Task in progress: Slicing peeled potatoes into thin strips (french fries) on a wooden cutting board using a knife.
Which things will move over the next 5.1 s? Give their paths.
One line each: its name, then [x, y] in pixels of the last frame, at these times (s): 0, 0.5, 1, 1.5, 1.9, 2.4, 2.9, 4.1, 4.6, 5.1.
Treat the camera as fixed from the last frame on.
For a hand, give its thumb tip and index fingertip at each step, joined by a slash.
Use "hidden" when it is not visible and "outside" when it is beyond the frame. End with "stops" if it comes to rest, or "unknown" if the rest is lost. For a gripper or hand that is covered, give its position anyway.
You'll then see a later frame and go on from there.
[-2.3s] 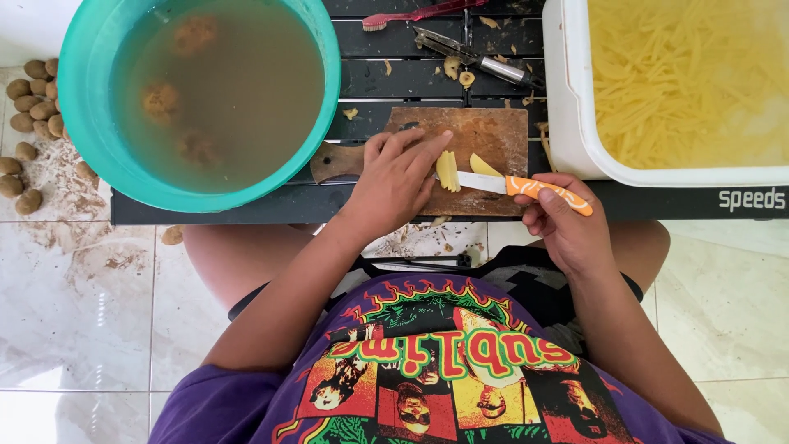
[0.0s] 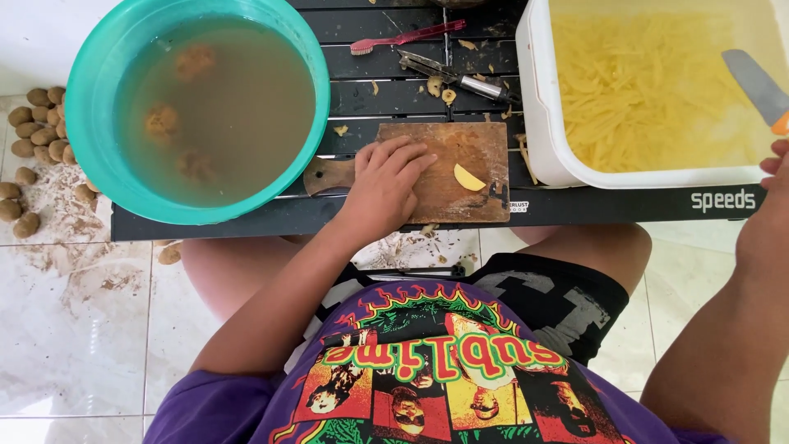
knife with orange handle: hidden [680, 150] [533, 198] [474, 204] [470, 207] [459, 214] stops
peeled potato wedge: [469, 178] [469, 184] [434, 175] [441, 176] [442, 176] [442, 176] [442, 177] [447, 177] [449, 175] [443, 175]
left hand: [408, 193]/[432, 156] [459, 183]/[468, 170] [426, 190]/[432, 169] [440, 189]/[436, 177] [443, 188]/[439, 177] [443, 186]/[436, 179] [442, 188]/[437, 180] [443, 181]/[435, 171] [446, 178]/[438, 166] [438, 181]/[445, 157]

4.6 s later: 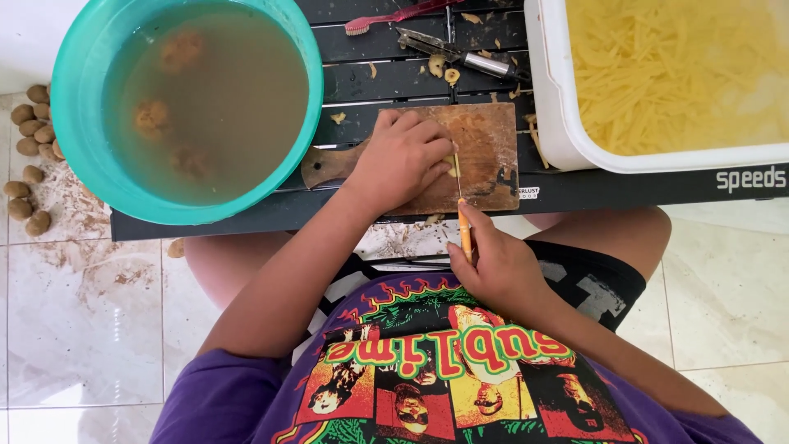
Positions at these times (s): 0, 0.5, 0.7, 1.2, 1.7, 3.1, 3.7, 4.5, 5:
knife with orange handle: [461, 201] [462, 198] [467, 194] [486, 197] [479, 198] [467, 196] [458, 193] [485, 220] [462, 219]
peeled potato wedge: [454, 163] [447, 163] [435, 171] [442, 169] [437, 171] [440, 169] [438, 164] stops
small potato sliver: hidden hidden hidden hidden hidden hidden hidden [440, 172] [421, 182]
left hand: [451, 165]/[442, 153] [443, 169]/[449, 144] [433, 180]/[440, 155] [438, 177]/[440, 162] [432, 175]/[428, 170] [435, 173]/[432, 170] [435, 167]/[432, 167] [438, 175]/[430, 165] [422, 189]/[408, 185]
right hand: [457, 249]/[467, 204] [472, 244]/[467, 210] [493, 234]/[479, 203] [521, 236]/[500, 205] [509, 231]/[491, 200] [489, 239]/[479, 203] [478, 236]/[467, 200] [502, 258]/[496, 219] [485, 256]/[476, 223]

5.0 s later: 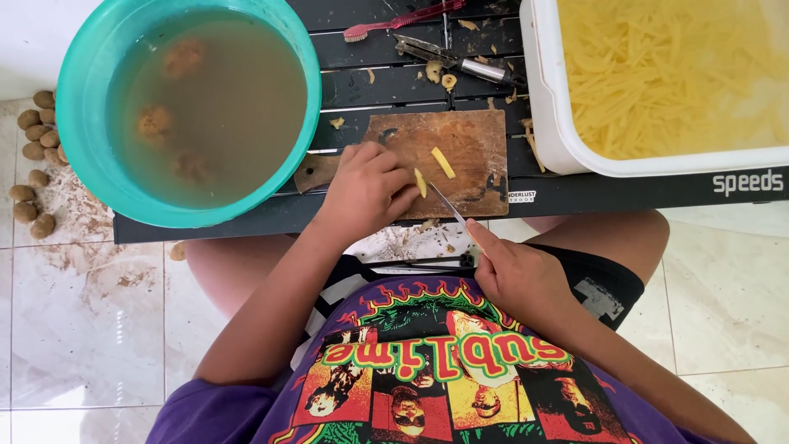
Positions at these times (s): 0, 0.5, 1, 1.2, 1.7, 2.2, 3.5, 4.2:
knife with orange handle: [461, 220] [456, 211] [453, 209] [453, 210] [446, 204] [448, 201] [476, 208] [488, 195]
small potato sliver: [420, 183] [428, 179] [427, 180] [427, 180] [427, 181] [426, 178] [435, 170] [428, 182]
left hand: [420, 189]/[407, 186] [427, 185]/[420, 179] [425, 185]/[419, 176] [428, 188]/[420, 173] [427, 189]/[420, 175] [429, 187]/[421, 170] [435, 181]/[436, 175] [420, 190]/[421, 180]
right hand: [484, 257]/[475, 224] [476, 250]/[467, 213] [473, 247]/[465, 210] [472, 248]/[465, 211] [468, 247]/[457, 211] [467, 240]/[459, 204] [498, 236]/[473, 215] [512, 226]/[491, 204]

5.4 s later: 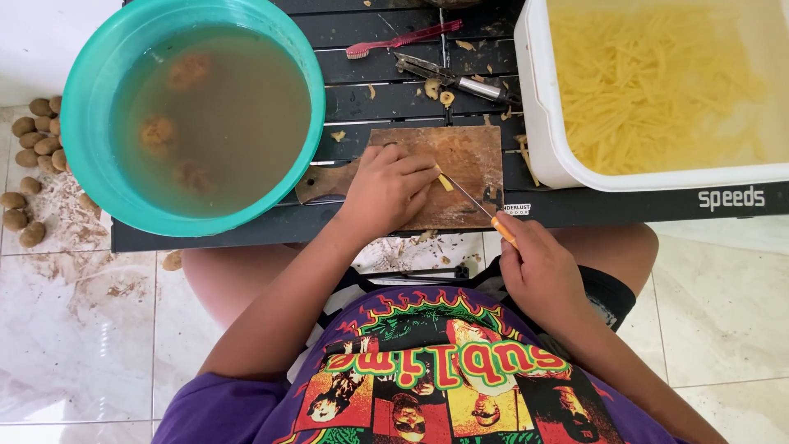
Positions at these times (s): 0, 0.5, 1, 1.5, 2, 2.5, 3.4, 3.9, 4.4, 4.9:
knife with orange handle: [491, 218] [491, 216] [492, 216] [460, 211] [455, 208] [457, 205] [462, 224] [483, 215] [485, 215] [523, 198]
pair of thin potato strips: hidden hidden [437, 179] [436, 184] [436, 180] [436, 181] [429, 189] [424, 188] [433, 182] [498, 130]
left hand: [429, 183]/[437, 177] [426, 183]/[436, 176] [420, 185]/[428, 182] [424, 195]/[432, 186] [423, 194]/[433, 181] [421, 194]/[436, 175] [429, 189]/[432, 192] [417, 189]/[411, 185] [409, 182]/[414, 174] [412, 187]/[416, 170]
right hand: [509, 243]/[497, 212] [509, 241]/[499, 210] [507, 242]/[500, 210] [473, 239]/[470, 210] [467, 241]/[463, 214] [468, 240]/[466, 211] [476, 253]/[467, 232] [499, 231]/[494, 210] [508, 229]/[500, 210] [534, 216]/[520, 196]

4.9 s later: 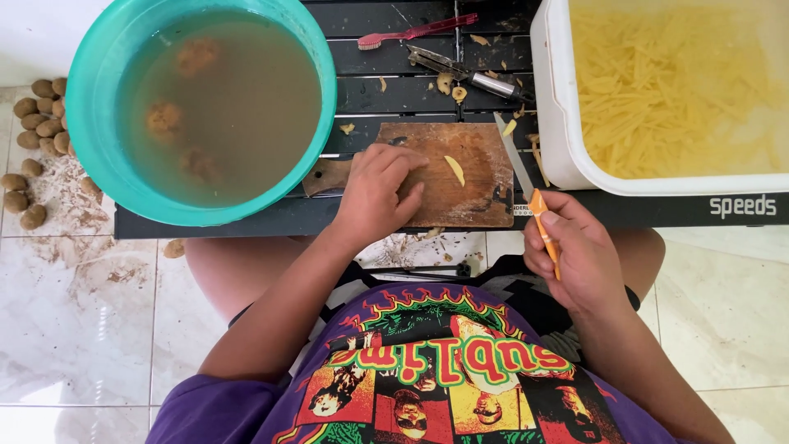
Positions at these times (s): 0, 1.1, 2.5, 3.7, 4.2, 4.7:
knife with orange handle: [533, 197] [504, 192] [480, 200] stops
left hand: [421, 183]/[425, 166] [425, 185]/[429, 169] [442, 200]/[448, 178] [444, 201]/[448, 179] [444, 201]/[447, 179] [438, 202]/[456, 161]
right hand: [543, 216]/[529, 195] [516, 216]/[514, 196] [491, 227]/[492, 199] stops

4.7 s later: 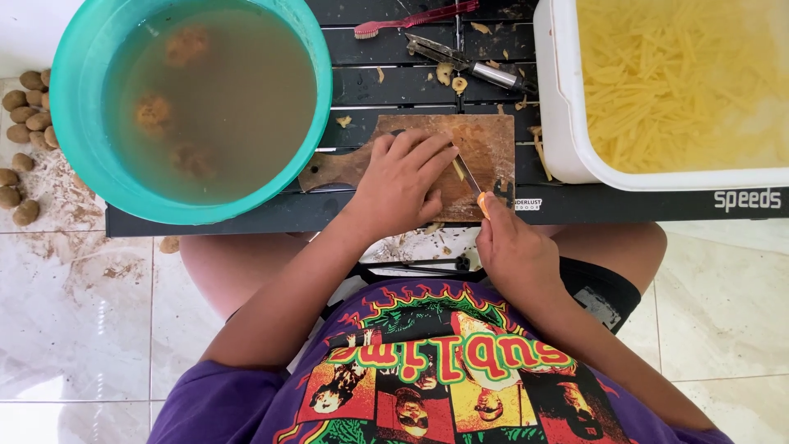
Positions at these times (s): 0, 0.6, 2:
knife with orange handle: [478, 192] [477, 191] [513, 191]
left hand: [437, 193]/[456, 150] [435, 195]/[456, 152] [441, 199]/[444, 169]
right hand: [487, 220]/[489, 195] [484, 220]/[484, 192] [538, 204]/[522, 190]

